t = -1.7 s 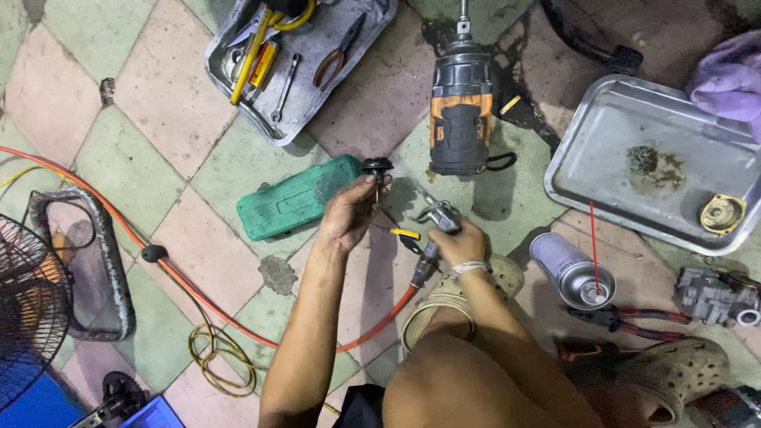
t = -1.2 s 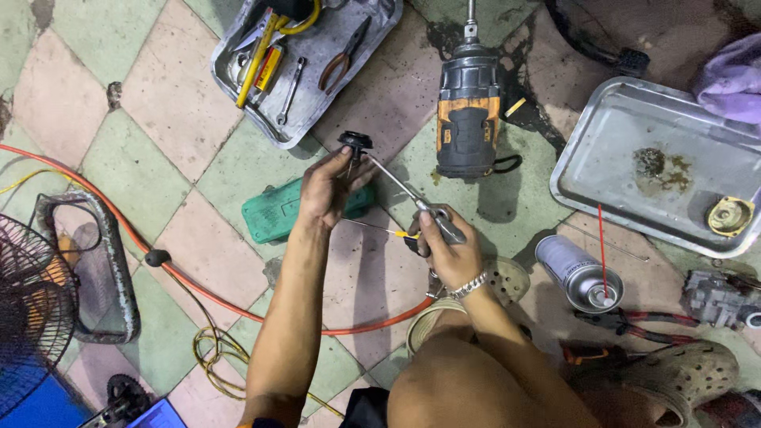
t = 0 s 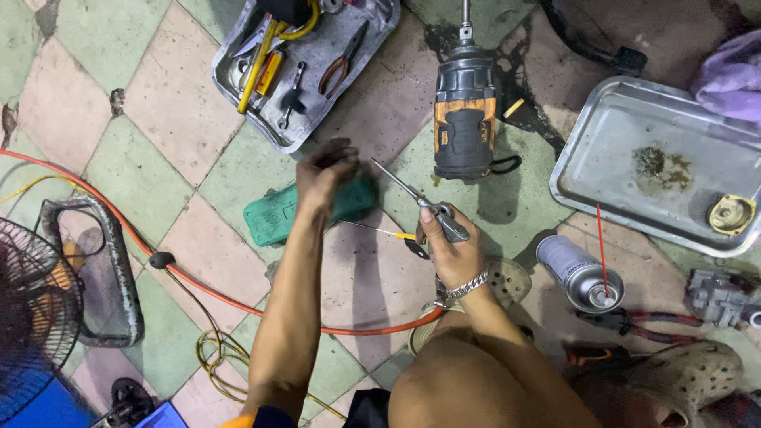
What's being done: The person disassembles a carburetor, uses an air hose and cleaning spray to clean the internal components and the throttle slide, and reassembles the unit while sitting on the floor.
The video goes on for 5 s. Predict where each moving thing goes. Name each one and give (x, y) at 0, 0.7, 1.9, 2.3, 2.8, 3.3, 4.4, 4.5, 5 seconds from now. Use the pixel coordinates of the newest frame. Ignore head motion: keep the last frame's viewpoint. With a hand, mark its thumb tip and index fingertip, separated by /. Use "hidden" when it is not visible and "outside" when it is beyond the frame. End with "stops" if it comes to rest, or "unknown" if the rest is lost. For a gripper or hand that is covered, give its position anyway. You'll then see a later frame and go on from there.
black rubber diaphragm throttle slide: (338, 152) (299, 74) (358, 134) (365, 139) (363, 142) (361, 140) (362, 149) (356, 153) (361, 159)
metal air blow gun with orange hose: (439, 220) (415, 200) (437, 205) (440, 205) (435, 212) (430, 213) (443, 215) (440, 217) (435, 218)
left hand: (350, 157)/(348, 143) (301, 87)/(295, 94) (347, 147)/(359, 145) (363, 152)/(368, 149) (353, 149)/(369, 149) (350, 147)/(365, 147) (357, 166)/(358, 144) (353, 168)/(356, 147) (351, 170)/(358, 152)
right hand: (424, 213)/(423, 231) (413, 198)/(403, 205) (421, 204)/(419, 221) (421, 203)/(420, 222) (417, 211)/(420, 232) (409, 210)/(415, 230) (423, 213)/(420, 227) (418, 213)/(418, 233) (413, 216)/(416, 237)

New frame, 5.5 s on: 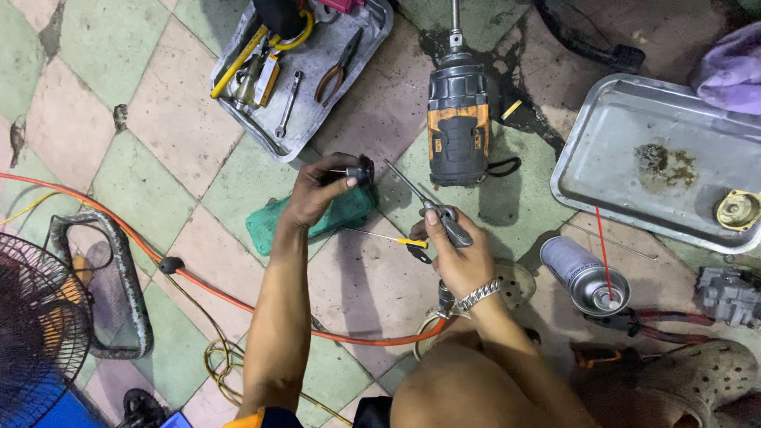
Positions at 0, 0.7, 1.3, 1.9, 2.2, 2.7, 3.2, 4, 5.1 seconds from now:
black rubber diaphragm throttle slide: (361, 172) (367, 162) (418, 205) (456, 225) (461, 228) (461, 234) (465, 232) (471, 233) outside
metal air blow gun with orange hose: (445, 221) (456, 228) (389, 306) (389, 306) (389, 306) (389, 306) (389, 306) (389, 306) hidden
grey metal carburetor body: (729, 296) (729, 296) (729, 296) (729, 296) (729, 296) (729, 296) (729, 296) (729, 296) outside
left hand: (355, 184)/(357, 163) (366, 175)/(359, 154) (415, 227)/(412, 199) (443, 246)/(448, 216) (444, 244)/(442, 222) (441, 243)/(444, 232) (436, 233)/(444, 217) (450, 228)/(472, 223) (724, 243)/(716, 217)
right hand: (428, 213)/(422, 224) (447, 220)/(437, 223) (422, 264)/(426, 258) (474, 229)/(457, 217) (473, 234)/(463, 222) (476, 232)/(463, 227) (488, 230)/(471, 224) (495, 240)/(488, 227) (695, 279)/outside

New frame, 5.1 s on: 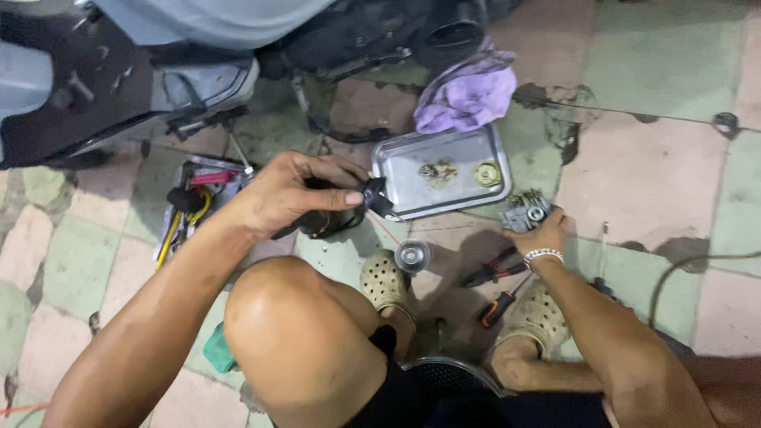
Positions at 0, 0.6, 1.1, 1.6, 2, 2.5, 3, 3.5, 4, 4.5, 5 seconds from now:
black rubber diaphragm throttle slide: (376, 196) (401, 207) (479, 231) (480, 249) (516, 286) (522, 290) (494, 265) (493, 269) (495, 273) (500, 277) (494, 272)
grey metal carburetor body: (526, 214) (567, 357) (525, 324) (586, 351) (565, 350) (561, 353) (547, 332) stops
left hand: (353, 204)/(360, 195) (398, 229)/(397, 205) (459, 250)/(465, 229) (451, 255)/(449, 237) (503, 318)/(492, 290) (515, 322)/(503, 289) (487, 271)/(480, 257) (493, 267)/(478, 257) (497, 274)/(484, 262) (502, 281)/(489, 266) (498, 272)/(481, 256)
right hand: (504, 231)/(552, 210) (494, 349)/(530, 240) (482, 323)/(480, 272) (600, 307)/(514, 261) (580, 304)/(523, 266) (579, 297)/(510, 278) (555, 292)/(503, 278) (552, 296)/(495, 283) (550, 297)/(495, 285) (548, 295)/(494, 285) (541, 295)/(475, 293)

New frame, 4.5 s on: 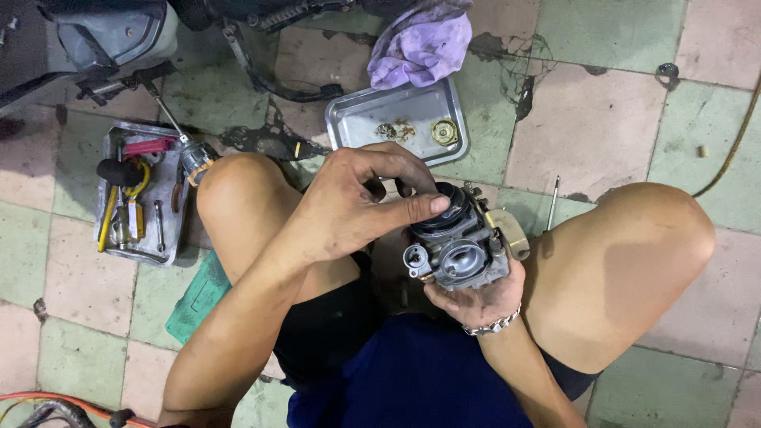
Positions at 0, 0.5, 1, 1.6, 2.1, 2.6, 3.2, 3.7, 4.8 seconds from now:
black rubber diaphragm throttle slide: (440, 207) (436, 203) (442, 206) (444, 239) (440, 240) (435, 247) (432, 240) (433, 243) (433, 260)
grey metal carburetor body: (461, 247) (454, 245) (455, 250) (461, 259) (461, 258) (459, 261) (455, 258) (453, 260) (440, 253)
left hand: (439, 209)/(432, 198) (438, 201)/(426, 189) (442, 203)/(431, 194) (435, 261)/(438, 220) (425, 258)/(432, 217) (413, 271)/(437, 236) (432, 268)/(432, 216) (437, 274)/(436, 221) (408, 290)/(424, 230)
right hand: (503, 233)/(452, 225) (495, 233)/(433, 233) (496, 242)/(430, 232) (489, 295)/(456, 207) (467, 298)/(470, 204) (464, 301)/(466, 208) (450, 300)/(471, 207) (448, 306)/(470, 210) (447, 293)/(441, 210)

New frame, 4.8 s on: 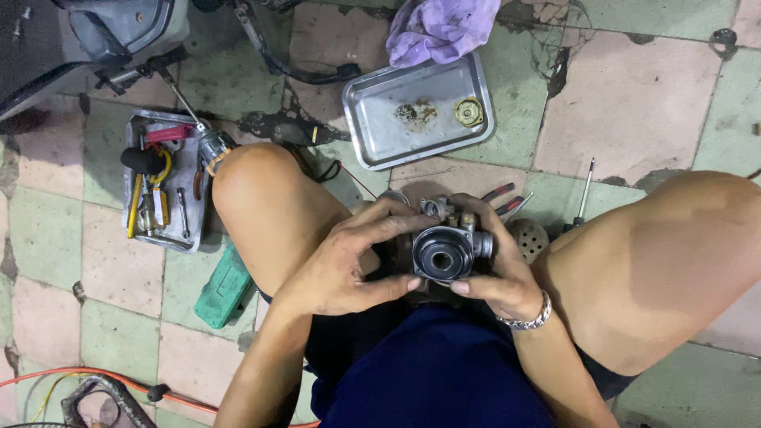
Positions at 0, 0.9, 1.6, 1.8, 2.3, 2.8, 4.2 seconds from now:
black rubber diaphragm throttle slide: (442, 254) (447, 235) (439, 235) stops
grey metal carburetor body: (449, 246) (459, 229) (454, 230) (453, 229) (448, 233) stops
left hand: (416, 287)/(430, 224) (442, 257)/(424, 217) (437, 258)/(425, 218) (439, 257)/(424, 217) (432, 270)/(427, 213) (434, 263)/(430, 213) (430, 264)/(424, 212)
right hand: (459, 288)/(450, 199) (446, 271)/(473, 191) (442, 272)/(463, 194) (449, 275)/(461, 193) (461, 277)/(454, 194) (457, 277)/(448, 194) (446, 274)/(444, 196)

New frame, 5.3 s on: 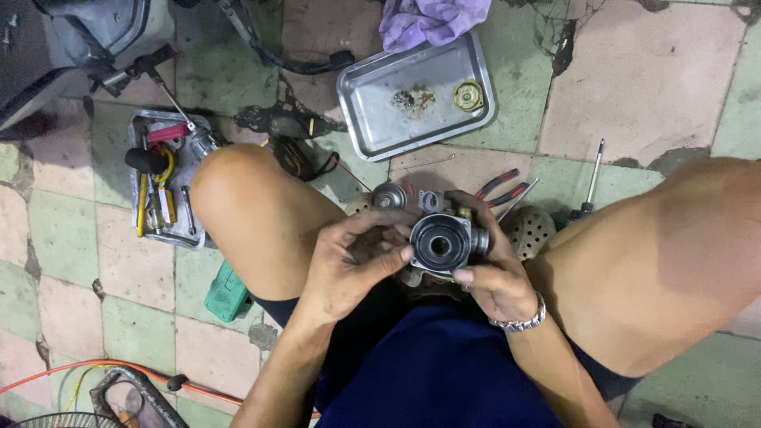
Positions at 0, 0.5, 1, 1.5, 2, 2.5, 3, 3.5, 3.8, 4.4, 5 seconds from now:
black rubber diaphragm throttle slide: (440, 243) (514, 215) (535, 204) (510, 212) (500, 220) hidden hidden hidden (497, 216) (518, 201) (524, 216)
grey metal carburetor body: (445, 240) (513, 218) (531, 208) (509, 219) (502, 227) (511, 229) (510, 229) (512, 227) (502, 223) (517, 206) (526, 218)
round brass carburetor cap: (468, 95) (468, 95) (471, 98) (455, 161) (471, 219) (535, 245) (532, 243) (538, 223) (455, 145) (460, 103) hidden
left hand: (410, 253)/(415, 221) (448, 112)/(443, 107) (452, 101)/(445, 100) (419, 171)/(430, 138) (425, 194)/(448, 178) (502, 252)/(484, 203) (496, 255)/(486, 207) (504, 238)/(494, 193) (444, 163)/(429, 134) (459, 122)/(448, 101) (518, 39)/(522, 23)
right hand: (462, 276)/(450, 196) (523, 252)/(528, 187) (542, 235)/(544, 185) (532, 248)/(525, 179) (518, 259)/(521, 189) (510, 263)/(522, 191) (505, 262)/(518, 193) (508, 256)/(525, 192) (508, 246)/(524, 186) (531, 231)/(543, 177) (533, 237)/(557, 194)

